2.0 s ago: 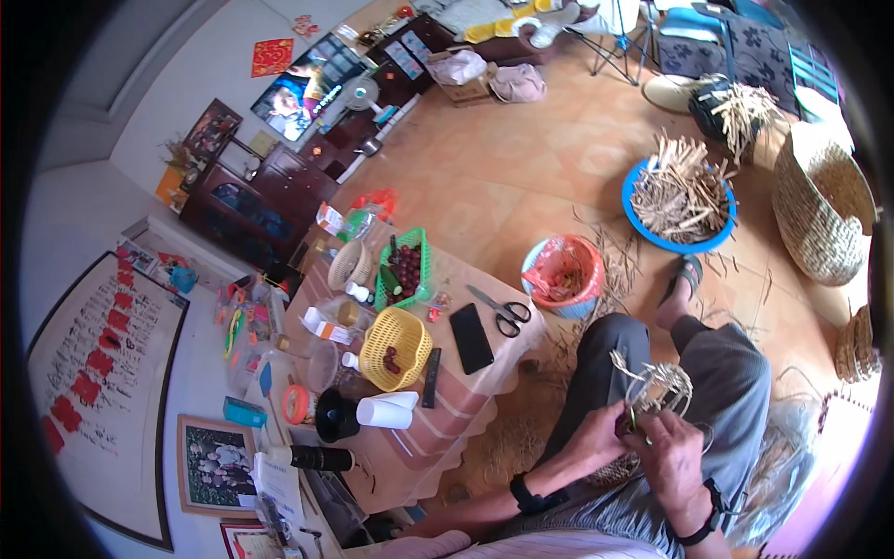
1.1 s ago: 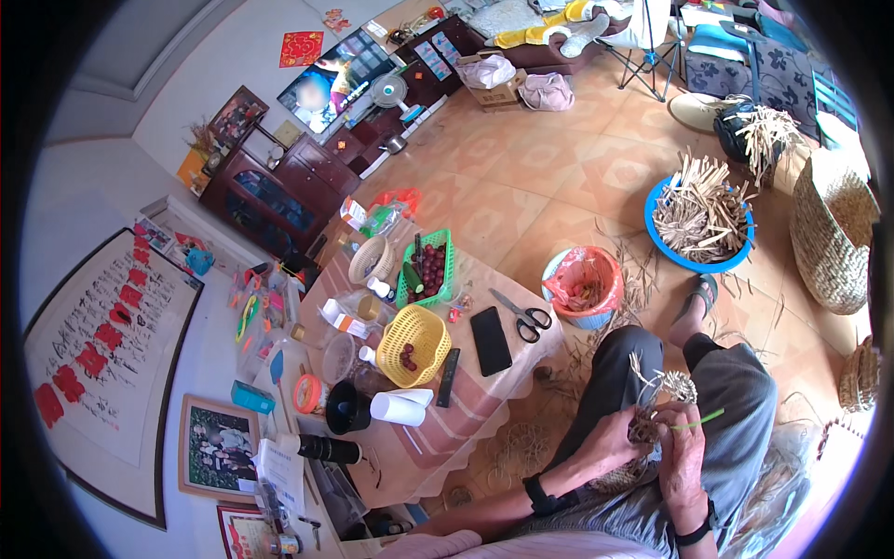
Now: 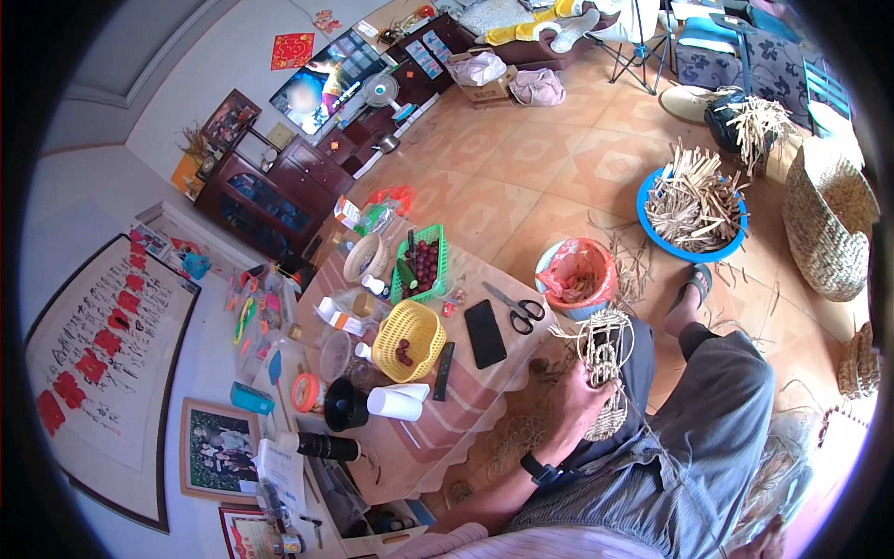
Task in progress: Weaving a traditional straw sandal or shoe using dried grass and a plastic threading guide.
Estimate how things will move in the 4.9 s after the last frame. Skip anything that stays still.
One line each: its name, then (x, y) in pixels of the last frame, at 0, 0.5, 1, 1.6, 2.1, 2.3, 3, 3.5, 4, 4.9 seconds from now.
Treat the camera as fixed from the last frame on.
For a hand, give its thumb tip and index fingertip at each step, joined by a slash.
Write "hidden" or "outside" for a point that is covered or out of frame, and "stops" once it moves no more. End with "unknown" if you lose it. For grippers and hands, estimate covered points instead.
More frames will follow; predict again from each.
woven straw sandal: (605, 372) (629, 397) (651, 402) (658, 406) (661, 402) (662, 404) (668, 396) (694, 422) (690, 451) (654, 420)
green plastic threading guide: hidden hidden (697, 446) (672, 439) (674, 435) (672, 436) (660, 429) (678, 452) (712, 395) (766, 392)
left hand: (616, 377)/(605, 366) (638, 411)/(635, 387) (641, 430)/(655, 404) (643, 430)/(652, 405) (645, 427)/(652, 409) (647, 427)/(657, 410) (652, 422)/(660, 403) (676, 452)/(692, 434) (668, 473)/(684, 455) (635, 442)/(647, 429)
right hand: (760, 520)/(747, 530) (786, 504)/(780, 501) (729, 471)/(730, 464) (683, 469)/(688, 476) (679, 470)/(683, 476) (682, 465)/(685, 476) (668, 469)/(683, 460) (691, 426)/(675, 422) (720, 414)/(708, 405) (765, 409)/(760, 402)

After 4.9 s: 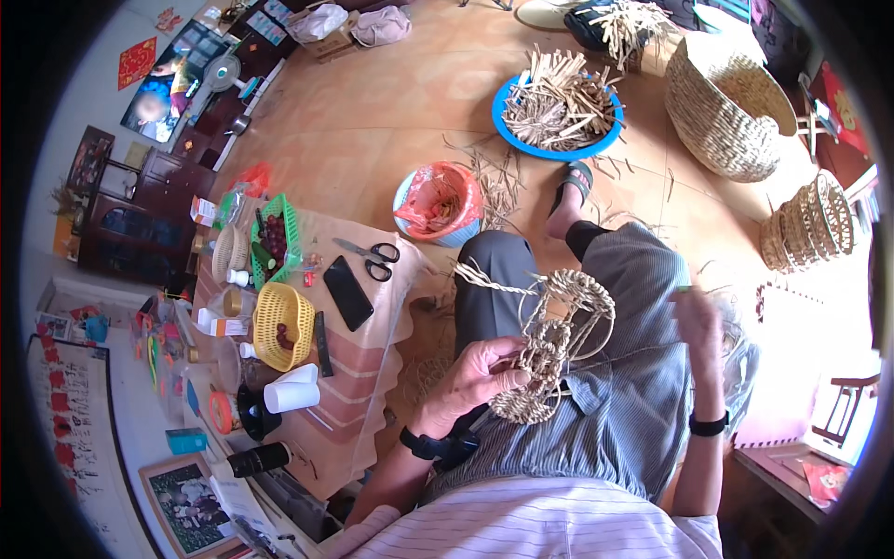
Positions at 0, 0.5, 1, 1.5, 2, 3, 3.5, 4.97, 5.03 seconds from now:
woven straw sandal: (548, 347) (558, 366) (562, 371) (556, 367) (569, 372) (573, 365) (567, 353) (471, 221) (446, 221)
green plastic threading guide: (680, 284) (597, 353) (593, 360) (583, 347) (589, 353) (555, 357) (561, 334) (708, 337) (709, 347)
left hand: (532, 376)/(544, 358) (539, 390)/(547, 366) (539, 397)/(542, 373) (538, 392)/(542, 369) (549, 380)/(555, 371) (556, 372)/(553, 360) (550, 368)/(546, 351) (466, 267)/(455, 259) (440, 258)/(428, 253)
right hand: (684, 302)/(677, 295) (610, 365)/(599, 357) (617, 369)/(613, 367) (620, 362)/(620, 360) (624, 352)/(618, 347) (605, 351)/(600, 341) (581, 364)/(577, 346) (685, 383)/(677, 412) (689, 395)/(683, 427)

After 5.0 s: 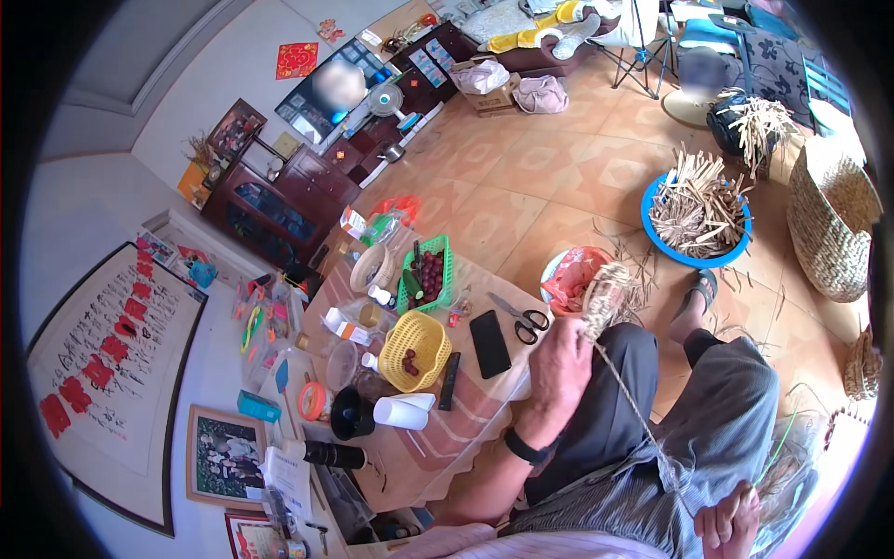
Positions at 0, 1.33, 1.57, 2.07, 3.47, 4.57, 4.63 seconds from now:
woven straw sandal: (601, 305) (654, 447) (635, 450) (641, 458) (644, 472) (625, 466) (624, 463)
green plastic threading guide: (775, 447) (721, 381) (714, 385) (695, 389) (617, 484) (626, 493) (627, 489)
left hand: (587, 334)/(580, 327) (634, 448)/(634, 446) (621, 437)/(619, 439) (627, 446)/(625, 444) (632, 459)/(645, 454) (641, 461)/(647, 454) (641, 460)/(647, 453)
right hand: (750, 486)/(736, 515) (743, 435)/(747, 421) (732, 423)/(728, 429) (738, 373)/(729, 365) (652, 451)/(649, 448) (645, 482)/(640, 471) (645, 480)/(642, 469)

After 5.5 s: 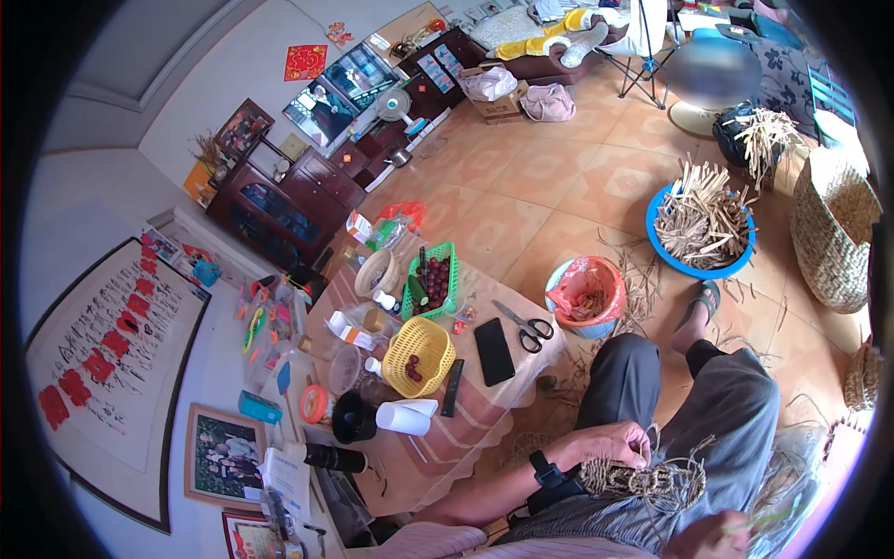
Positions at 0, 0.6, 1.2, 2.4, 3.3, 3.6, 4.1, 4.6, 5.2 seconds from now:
green plastic threading guide: (765, 521) (680, 478) (627, 489) (591, 485) (667, 354) (699, 361) (668, 447) (653, 458) (637, 481)
left hand: (642, 469)/(643, 467) (642, 471)/(648, 466) (640, 476)/(640, 467) (624, 471)/(629, 461) (636, 462)/(631, 465) (636, 460)/(629, 464) (636, 471)/(628, 474) (631, 475)/(627, 475) (633, 475)/(634, 475)
right hand: (730, 543)/(719, 557) (699, 492)/(707, 478) (642, 495)/(654, 494) (615, 501)/(620, 495) (697, 363)/(702, 360) (731, 367)/(727, 357) (695, 437)/(694, 431) (669, 452)/(663, 448) (708, 394)/(702, 404)

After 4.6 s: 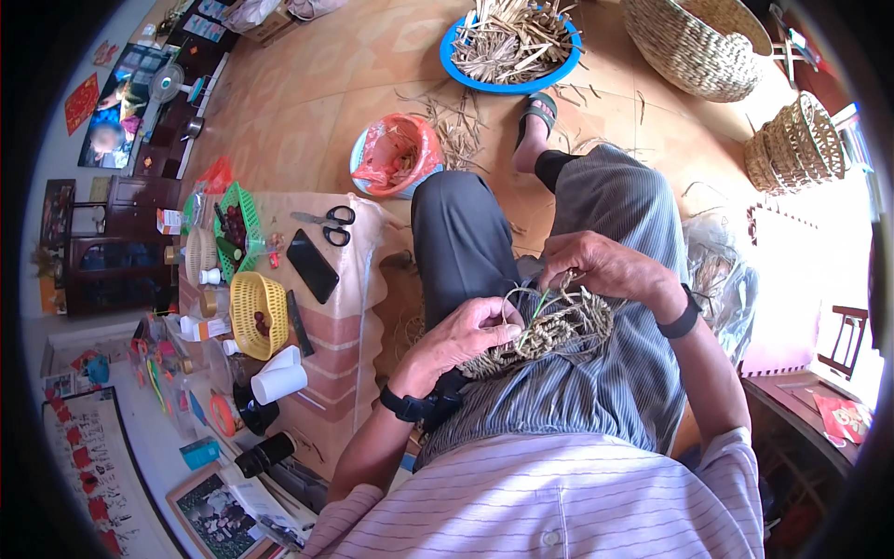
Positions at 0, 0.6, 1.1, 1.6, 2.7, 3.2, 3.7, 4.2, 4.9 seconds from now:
woven straw sandal: (541, 334) (545, 334) (537, 314) (542, 317) (542, 332) (547, 325) (475, 255) (455, 295) (455, 297)
green plastic threading guide: (539, 303) (534, 336) (513, 368) (499, 373) hidden hidden hidden (795, 164) (662, 258)
left hand: (521, 333)/(520, 332) (524, 331)/(528, 329) (511, 325)/(525, 305) (522, 319)/(526, 313) (532, 325)/(530, 326) (534, 327)/(527, 317) (464, 270)/(462, 267) (442, 305)/(443, 301) (443, 313)/(451, 306)
right hand: (556, 290)/(546, 288) (569, 209)/(570, 223) (538, 356)/(530, 348) (531, 367)/(525, 355) unknown

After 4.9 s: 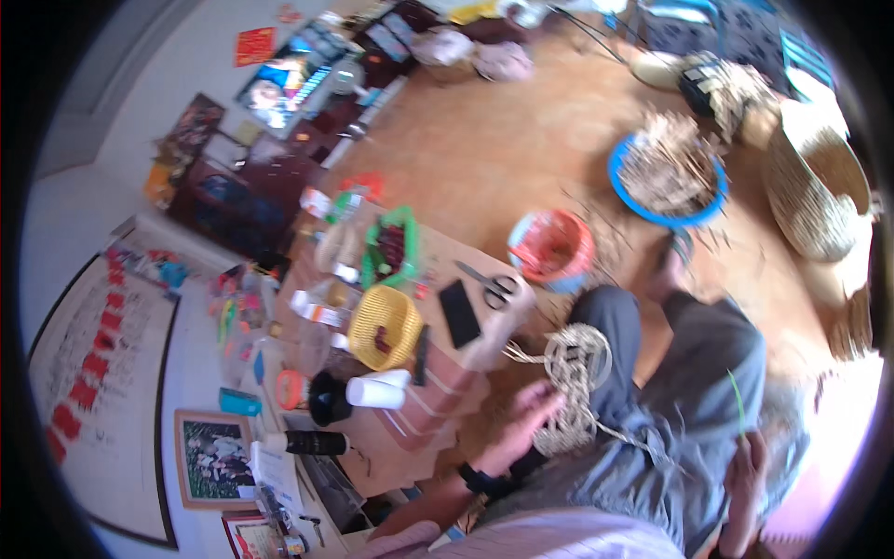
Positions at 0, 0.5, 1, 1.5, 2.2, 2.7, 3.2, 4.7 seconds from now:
woven straw sandal: (571, 389) (572, 395) (580, 394) (579, 397) (581, 407) (601, 401) (616, 406) (621, 367)
green plastic threading guide: (738, 401) (616, 427) (558, 410) (556, 412) (596, 420) (597, 434) (611, 441) (719, 318)
left hand: (557, 398)/(563, 395) (561, 401)/(561, 390) (562, 411)/(560, 398) (563, 419)/(561, 402) (570, 425)/(568, 412) (580, 426)/(576, 412) (590, 425)/(587, 417) (603, 376)/(604, 373)
right hand: (742, 441)/(739, 439) (648, 451)/(653, 446) (604, 438)/(596, 408) (602, 441)/(592, 405) (634, 453)/(632, 430) (617, 470)/(611, 456) (640, 426)/(638, 433) (707, 347)/(704, 359)

